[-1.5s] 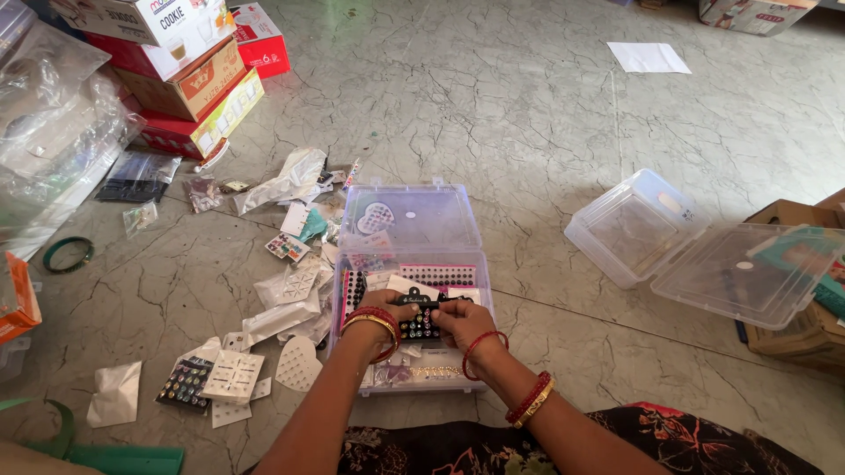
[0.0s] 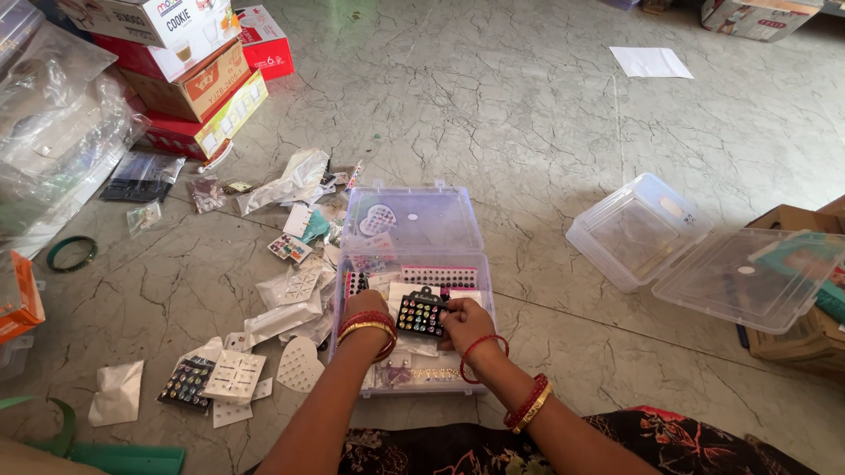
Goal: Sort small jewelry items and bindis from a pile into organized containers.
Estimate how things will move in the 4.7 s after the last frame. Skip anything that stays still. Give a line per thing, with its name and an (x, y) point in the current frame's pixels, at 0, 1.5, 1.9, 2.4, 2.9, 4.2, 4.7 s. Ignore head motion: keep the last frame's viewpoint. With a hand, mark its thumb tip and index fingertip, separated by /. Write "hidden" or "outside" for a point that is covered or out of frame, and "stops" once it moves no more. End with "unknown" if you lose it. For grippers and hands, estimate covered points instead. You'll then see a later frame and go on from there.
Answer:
square white bindi card: (298, 282) (298, 282) (298, 282) (298, 282) hidden (287, 242) (409, 300)
long white bindi strip: (283, 318) (283, 318) (283, 318) (283, 318) (283, 318) hidden (397, 359)
left hand: (380, 306)/(381, 302) (425, 347)/(422, 311) (423, 334)/(419, 304) (398, 302)/(406, 293) (328, 287)/(327, 272) (260, 247)/(260, 232) (388, 285)/(392, 282)
right hand: (442, 314)/(446, 307) (438, 344)/(452, 335) (427, 334)/(427, 312) (424, 337)/(435, 317) (419, 321)/(423, 308) (424, 318)/(426, 314) (427, 295)/(421, 298)

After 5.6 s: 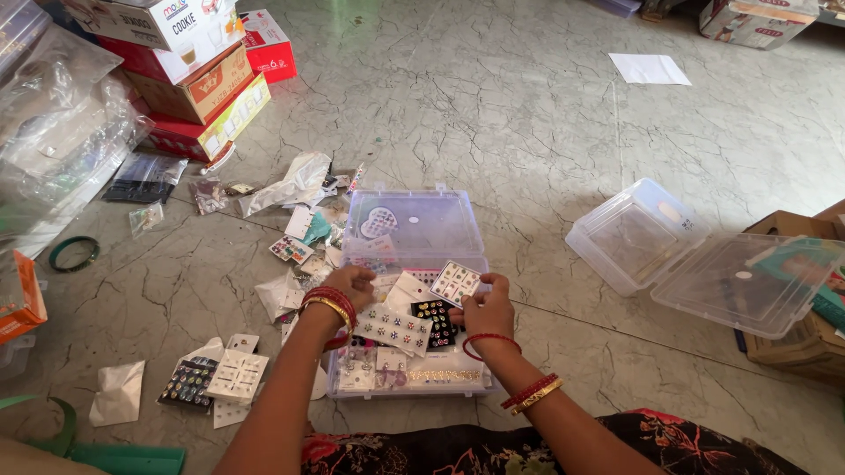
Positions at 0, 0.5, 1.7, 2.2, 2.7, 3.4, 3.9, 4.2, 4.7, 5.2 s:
long white bindi strip: (392, 329) (370, 276) (369, 281) (361, 288) (361, 299) stops
small white earring card: hidden hidden hidden hidden hidden hidden hidden hidden (343, 244) (423, 315)
left hand: (374, 295)/(371, 279) (350, 286)/(340, 270) (376, 327)/(417, 288) (383, 339)/(397, 310) (427, 360)/(437, 314) (425, 345)/(433, 307) (319, 303)/(323, 264) (316, 301)/(326, 294) (330, 244)/(330, 236) (416, 321)/(430, 302)
right hand: (467, 298)/(482, 278) (473, 293)/(473, 280) (480, 287)/(482, 273) (470, 306)/(480, 297) (477, 313)/(472, 307) (464, 317)/(454, 304) (464, 306)/(451, 297) (461, 304)/(451, 299) (459, 290)/(454, 283) (441, 317)/(441, 304)

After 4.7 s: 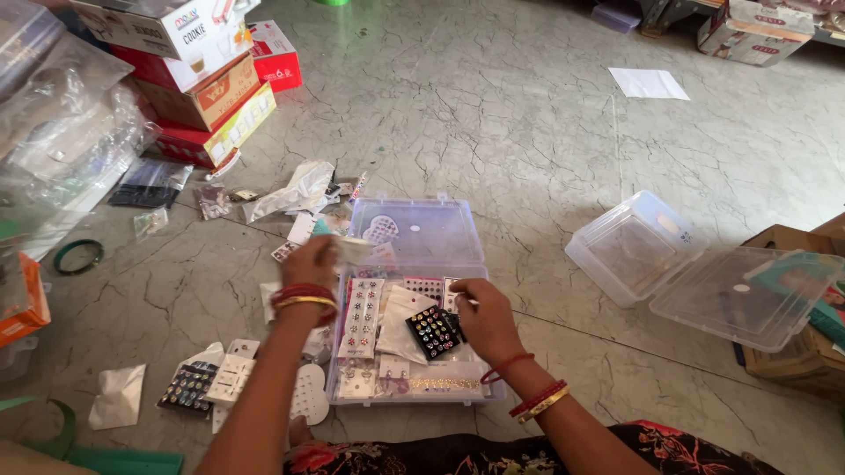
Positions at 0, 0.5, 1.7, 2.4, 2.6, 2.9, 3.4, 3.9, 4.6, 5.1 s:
small white earring card: (346, 248) (424, 319) (429, 317) (420, 329) (426, 326) (432, 328) (430, 336) (436, 338) (446, 346) (461, 342)
left hand: (333, 248)/(333, 240) (417, 325)/(430, 306) (423, 318)/(415, 304) (417, 320)/(411, 316) (419, 323)/(415, 309) (419, 316)/(412, 316) (422, 334)/(417, 326) (422, 334)/(418, 333) (423, 365)/(426, 327) (432, 357)/(425, 316)
right hand: (460, 295)/(455, 287) (441, 321)/(441, 308) (445, 314)/(441, 309) (435, 325)/(434, 319) (439, 320)/(436, 317) (438, 320)/(436, 310) (438, 329)/(434, 317) (445, 327)/(444, 320) (457, 334)/(450, 328) (476, 325)/(464, 327)

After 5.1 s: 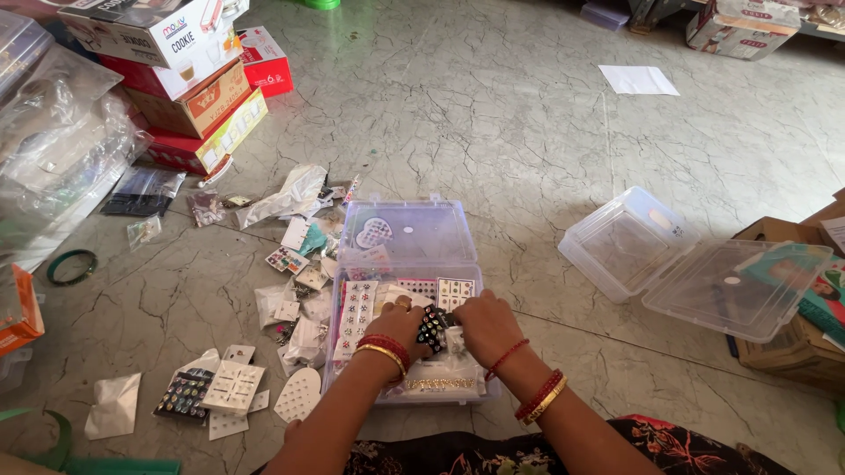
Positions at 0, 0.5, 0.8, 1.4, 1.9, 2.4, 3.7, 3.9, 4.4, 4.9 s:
black card of colorful studs: (433, 329) (430, 326) (420, 309) stops
small clear earring packet with white header: hidden hidden hidden hidden (405, 325) (413, 330) (412, 342) (419, 330) stops
left hand: (428, 358)/(419, 316) (417, 345)/(422, 310) (337, 282)/(336, 272) (312, 312)/(301, 289) (394, 324)/(400, 314) (393, 323)/(393, 307) (406, 353)/(404, 333) (408, 350)/(399, 332) (407, 344)/(398, 328) (412, 338)/(401, 317)
right hand: (470, 324)/(458, 326) (470, 327)/(468, 330) (455, 333)/(449, 337) (438, 330)/(439, 329) (420, 317)/(412, 332) (426, 332)/(427, 325) (415, 350)/(419, 337) (423, 338)/(427, 316) (419, 339)/(423, 326) (421, 332)/(424, 333)

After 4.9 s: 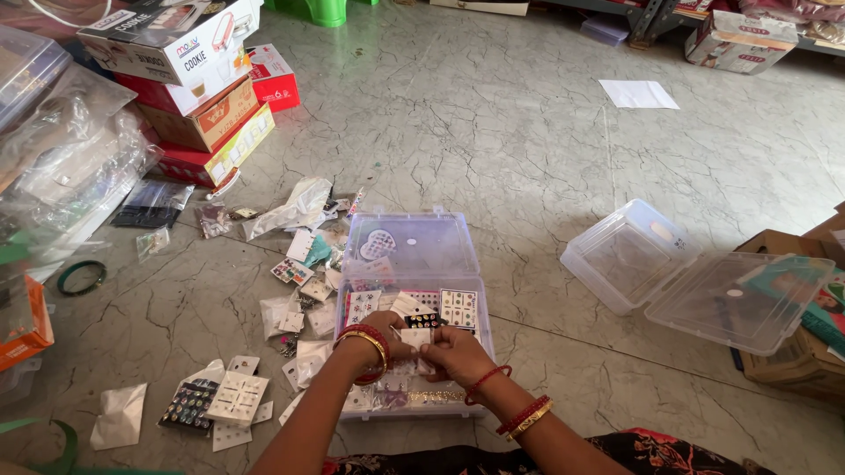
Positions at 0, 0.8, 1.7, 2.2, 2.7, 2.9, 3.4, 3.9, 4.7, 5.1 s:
small clear earring packet with white header: (416, 343) (424, 347) (425, 352) (420, 351) (414, 351) (416, 351) (416, 352) (389, 314) (410, 339) (406, 347)
left hand: (413, 353)/(403, 332) (419, 358)/(410, 336) (398, 346)/(395, 334) (418, 363)/(407, 342) (410, 358)/(407, 347) (414, 355)/(406, 347) (412, 367)/(406, 353) (384, 328)/(377, 306) (405, 345)/(407, 337) (410, 365)/(404, 346)
right hand: (423, 347)/(425, 348) (421, 349)/(421, 344) (426, 345)/(426, 333) (422, 355)/(426, 341) (421, 356)/(421, 343) (430, 352)/(423, 343) (430, 354)/(424, 343) (466, 318)/(463, 311) (423, 343)/(422, 336) (416, 354)/(421, 356)

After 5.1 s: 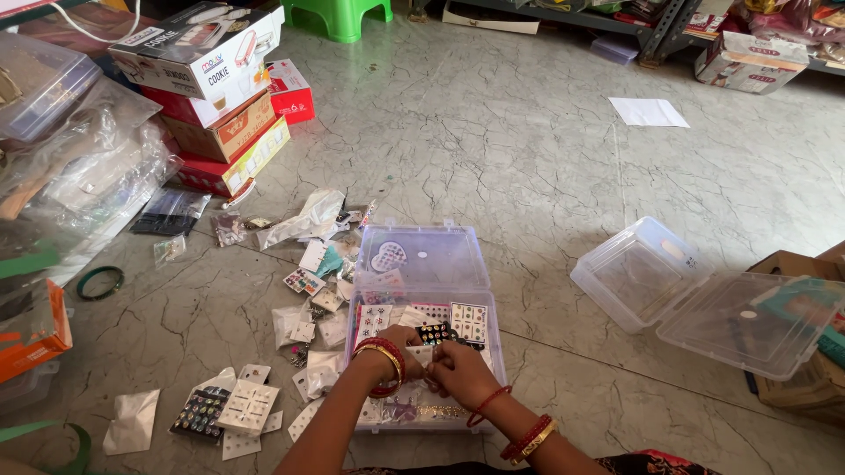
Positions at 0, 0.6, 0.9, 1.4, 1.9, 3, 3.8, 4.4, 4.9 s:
small clear earring packet with white header: (420, 358) (426, 355) (424, 361) (426, 354) (474, 314) hidden hidden hidden hidden
white packet of silver dangling earrings: (292, 325) (292, 325) (292, 325) (304, 317) (293, 317) (435, 338) (378, 315) (414, 330) (489, 351)
empty clear plastic box with hinged lid: (640, 276) (640, 276) (640, 276) (640, 276) (640, 276) (640, 276) (636, 264) (571, 357) (600, 395)
left hand: (423, 377)/(418, 357) (424, 352)/(420, 342) (406, 343)/(402, 336) (315, 324)/(310, 313) (306, 336)/(310, 314) (418, 343)/(417, 307) (376, 301)/(367, 290) (410, 321)/(405, 298) (481, 339)/(475, 321)
right hand: (429, 365)/(435, 368) (441, 359)/(443, 358) (443, 358)/(442, 357) (443, 363)/(447, 343) (495, 311)/(495, 303) (446, 333)/(446, 325) (589, 277)/(600, 253) (613, 398)/(612, 399) (542, 411)/(516, 394)

